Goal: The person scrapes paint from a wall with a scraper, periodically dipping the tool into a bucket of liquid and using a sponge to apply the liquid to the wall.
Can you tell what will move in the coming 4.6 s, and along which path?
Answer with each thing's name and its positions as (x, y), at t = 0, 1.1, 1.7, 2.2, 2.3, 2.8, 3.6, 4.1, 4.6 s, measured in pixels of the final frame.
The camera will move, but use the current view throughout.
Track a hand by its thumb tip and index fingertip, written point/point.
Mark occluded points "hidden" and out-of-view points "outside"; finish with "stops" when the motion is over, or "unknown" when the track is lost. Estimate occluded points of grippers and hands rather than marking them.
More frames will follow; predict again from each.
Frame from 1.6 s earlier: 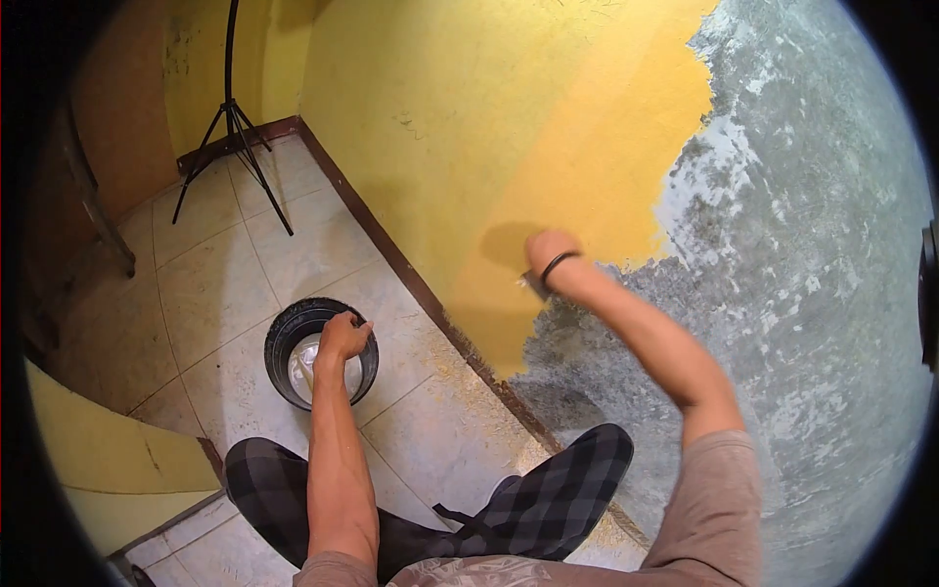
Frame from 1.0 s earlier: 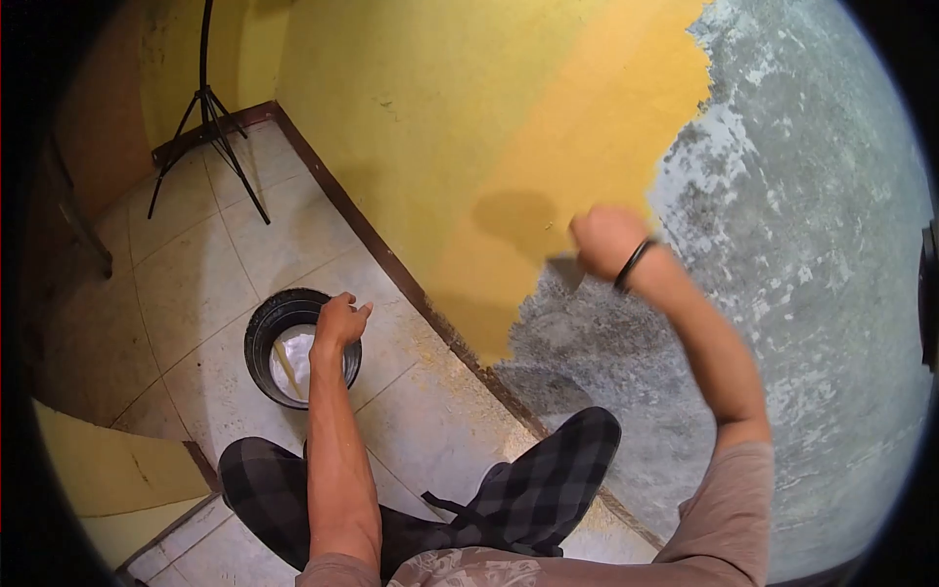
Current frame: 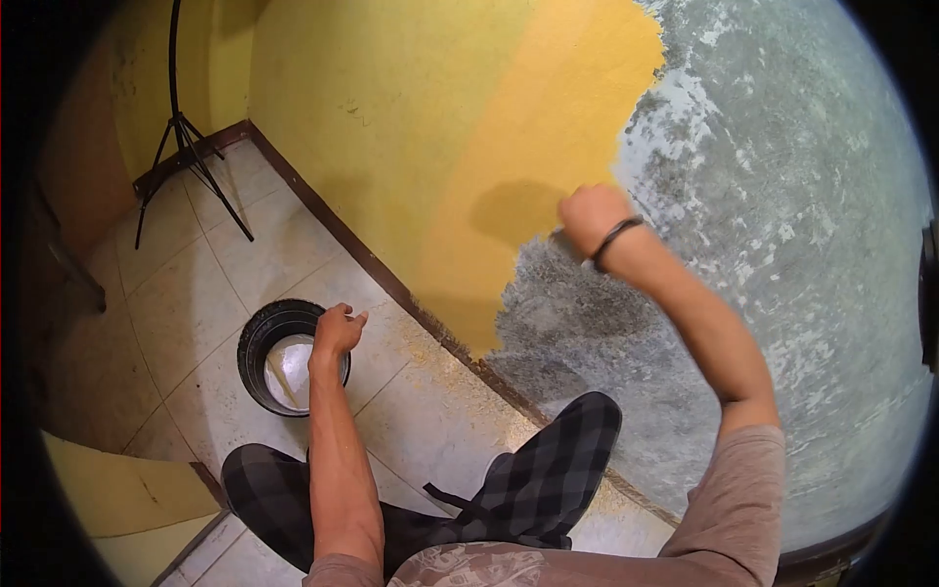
metal scraper with wooden handle: (568, 242) hidden (312, 354) (410, 343) (446, 340) (574, 326) (595, 289) (586, 284) (587, 275)
left hand: (365, 313)/(347, 309) (279, 320)/(285, 338) (282, 330)/(280, 345) (295, 358)/(298, 365) (301, 356)/(296, 361) (522, 307)/(538, 275) (581, 280)/(598, 250) (581, 276)/(587, 246) (585, 271)/(591, 239)
right hand: (576, 222)/(575, 223) (307, 386)/(309, 385) (322, 368)/(324, 365) (428, 358)/(417, 349) (463, 360)/(455, 347) (573, 340)/(572, 310) (596, 297)/(594, 269) (586, 288)/(584, 265) (587, 283)/(583, 261)

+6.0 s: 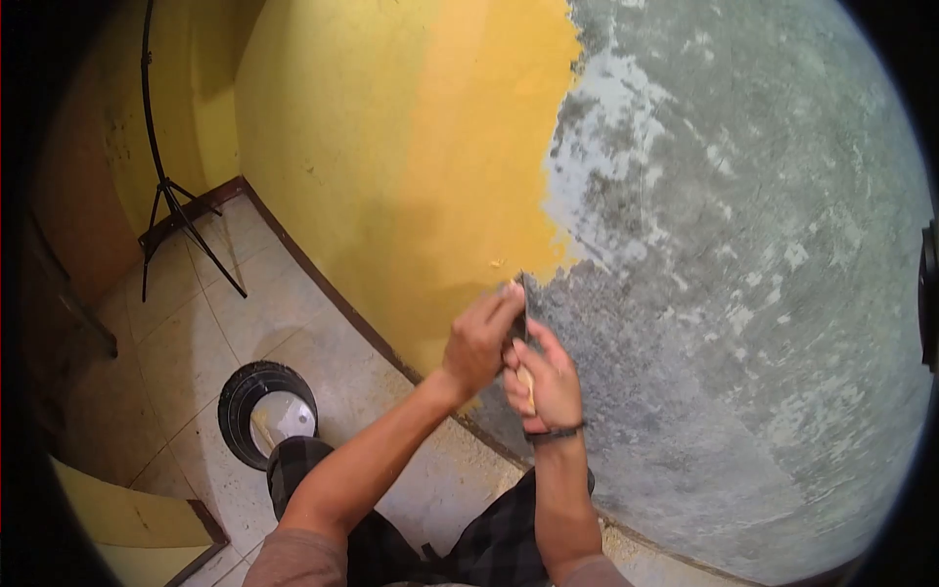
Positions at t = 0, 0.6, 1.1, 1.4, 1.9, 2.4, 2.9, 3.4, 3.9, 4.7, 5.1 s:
metal scraper with wooden handle: (521, 335) (547, 353) (549, 354) (553, 349) (551, 342) (547, 343) (546, 329) (559, 336) (559, 331) (577, 334) (583, 331)
left hand: (513, 331)/(520, 291) (541, 346)/(545, 305) (546, 344)/(552, 308) (546, 337)/(550, 297) (549, 336)/(554, 297) (555, 340)/(555, 300) (543, 326)/(543, 286) (557, 326)/(557, 289) (561, 323)/(559, 286) (582, 328)/(574, 286) (586, 325)/(578, 280)
right hand: (519, 345)/(520, 318) (551, 363)/(551, 336) (555, 363)/(555, 337) (552, 352)/(550, 329) (558, 355)/(554, 333) (552, 353)/(551, 335) (553, 338)/(548, 321) (563, 346)/(559, 326) (560, 342)/(558, 325) (588, 347)/(580, 332) (589, 341)/(581, 325)

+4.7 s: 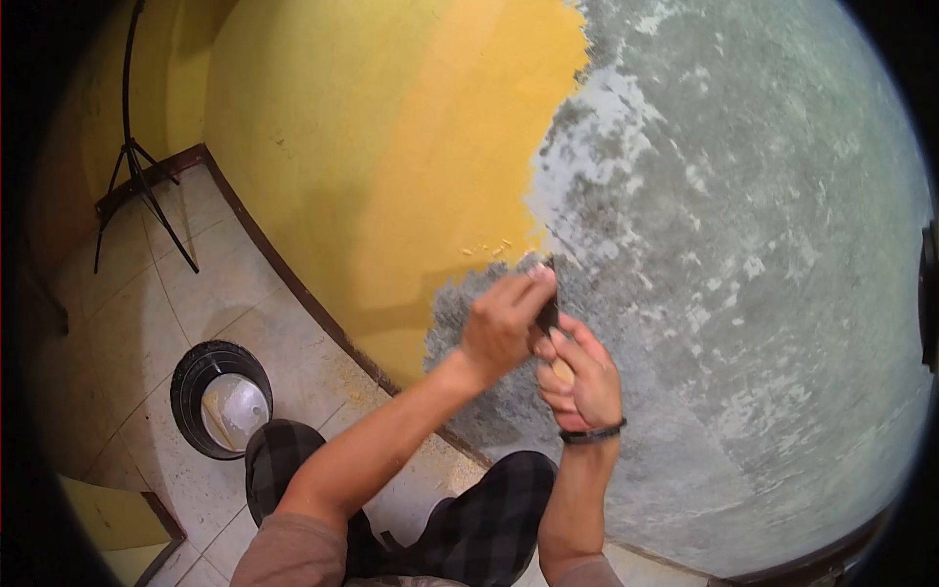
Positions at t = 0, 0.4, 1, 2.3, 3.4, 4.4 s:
metal scraper with wooden handle: (550, 323) (558, 320) (566, 319) (550, 317) (391, 405) (376, 426)
left hand: (554, 318)/(550, 278) (559, 315)/(556, 272) (561, 309)/(563, 271) (543, 306)/(547, 272) (231, 396)/(222, 388) (248, 411)/(229, 407)
right hand: (562, 335)/(553, 322) (565, 329)/(556, 315) (577, 333)/(566, 319) (559, 329)/(553, 320) (407, 429)/(401, 411) (393, 450)/(386, 433)

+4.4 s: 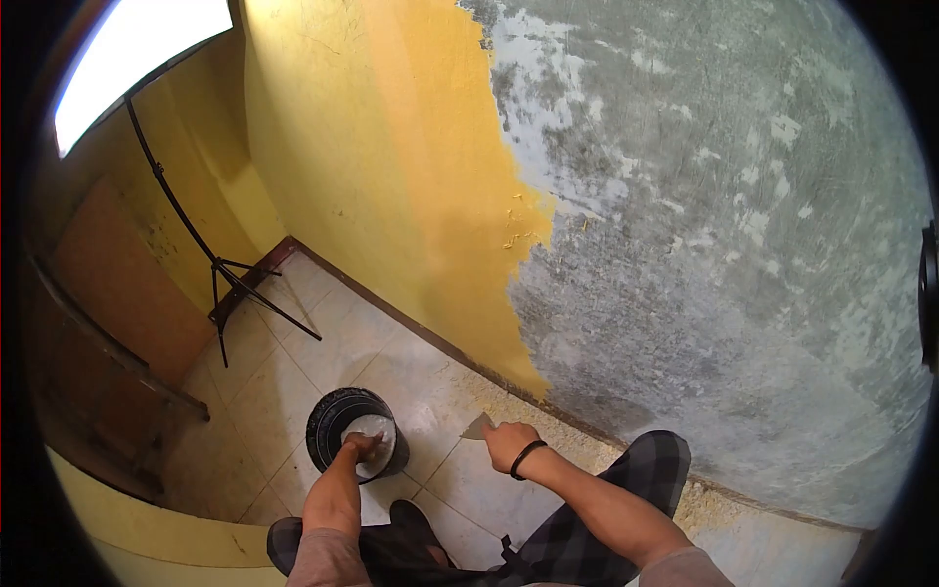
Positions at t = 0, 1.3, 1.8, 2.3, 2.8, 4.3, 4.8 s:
metal scraper with wooden handle: (481, 430) (486, 432) (506, 440) (502, 441) (487, 445) (498, 450) (506, 425)
yellow sponge: hidden (509, 159) (529, 281) (601, 222) (616, 121) (518, 402) (336, 418)
left hand: (382, 441)/(366, 442) (474, 175)/(462, 143) (508, 296)/(530, 282) (562, 226)/(580, 216) (565, 128)/(575, 127) (512, 407)/(523, 397) (343, 416)/(336, 412)
right hand: (499, 450)/(492, 435) (504, 448)/(499, 437) (518, 456)/(514, 445) (516, 457)/(510, 447) (497, 459)/(494, 453) (494, 466)/(498, 468) (529, 447)/(522, 430)

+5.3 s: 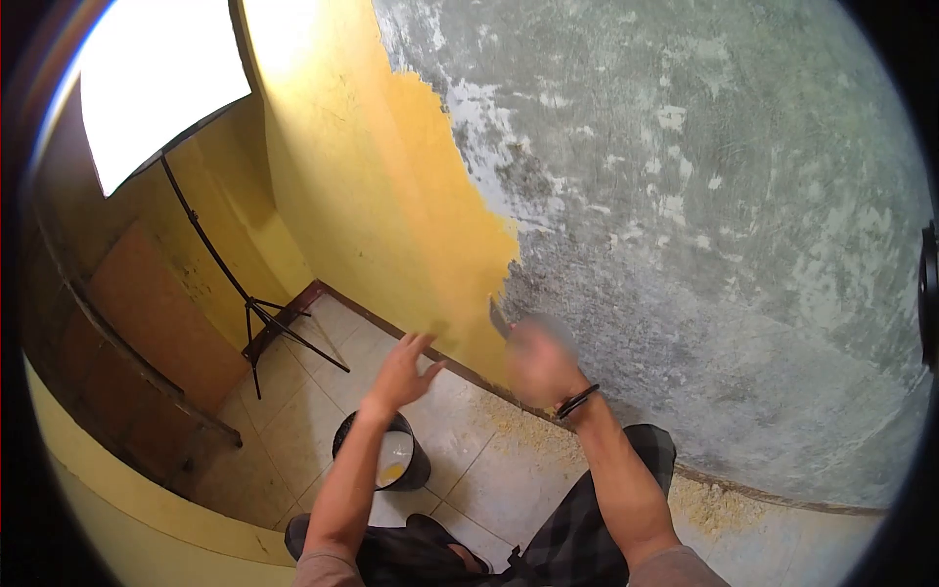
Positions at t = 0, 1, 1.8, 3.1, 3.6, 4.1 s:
metal scraper with wooden handle: (503, 324) (438, 392) (470, 441) (536, 317) (564, 286) (563, 281)
left hand: (441, 367)/(433, 340) (504, 416)/(493, 410) (472, 443)/(469, 443) (518, 337)/(504, 299) (556, 288)/(543, 250) (558, 282)/(547, 245)
right hand: (516, 354)/(511, 330) (440, 399)/(429, 383) (379, 459)/(383, 458) (540, 330)/(540, 308) (564, 295)/(565, 270) (565, 290)/(569, 270)

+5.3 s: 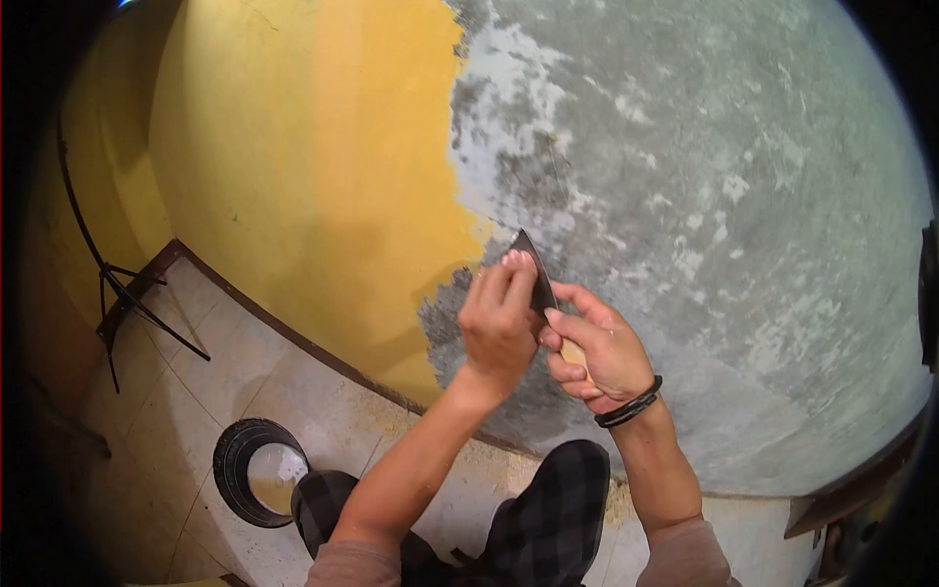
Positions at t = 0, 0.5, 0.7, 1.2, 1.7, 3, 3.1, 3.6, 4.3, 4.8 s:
metal scraper with wooden handle: (544, 299) (554, 304) (534, 298) (517, 283) (532, 301) (518, 291) (495, 274) (534, 295) (515, 284) (511, 284)
left hand: (525, 297)/(529, 261) (536, 305)/(541, 270) (521, 295)/(518, 264) (513, 276)/(500, 253) (528, 293)/(520, 268) (511, 274)/(496, 254) (501, 269)/(486, 250) (524, 284)/(520, 261) (510, 276)/(505, 253) (505, 269)/(501, 244)
right hand: (557, 317)/(545, 294) (557, 319)/(546, 298) (547, 312)/(537, 295) (529, 302)/(520, 285) (536, 320)/(528, 299) (520, 302)/(510, 286) (508, 285)/(497, 271) (543, 315)/(536, 290) (530, 303)/(517, 273) (519, 299)/(511, 268)

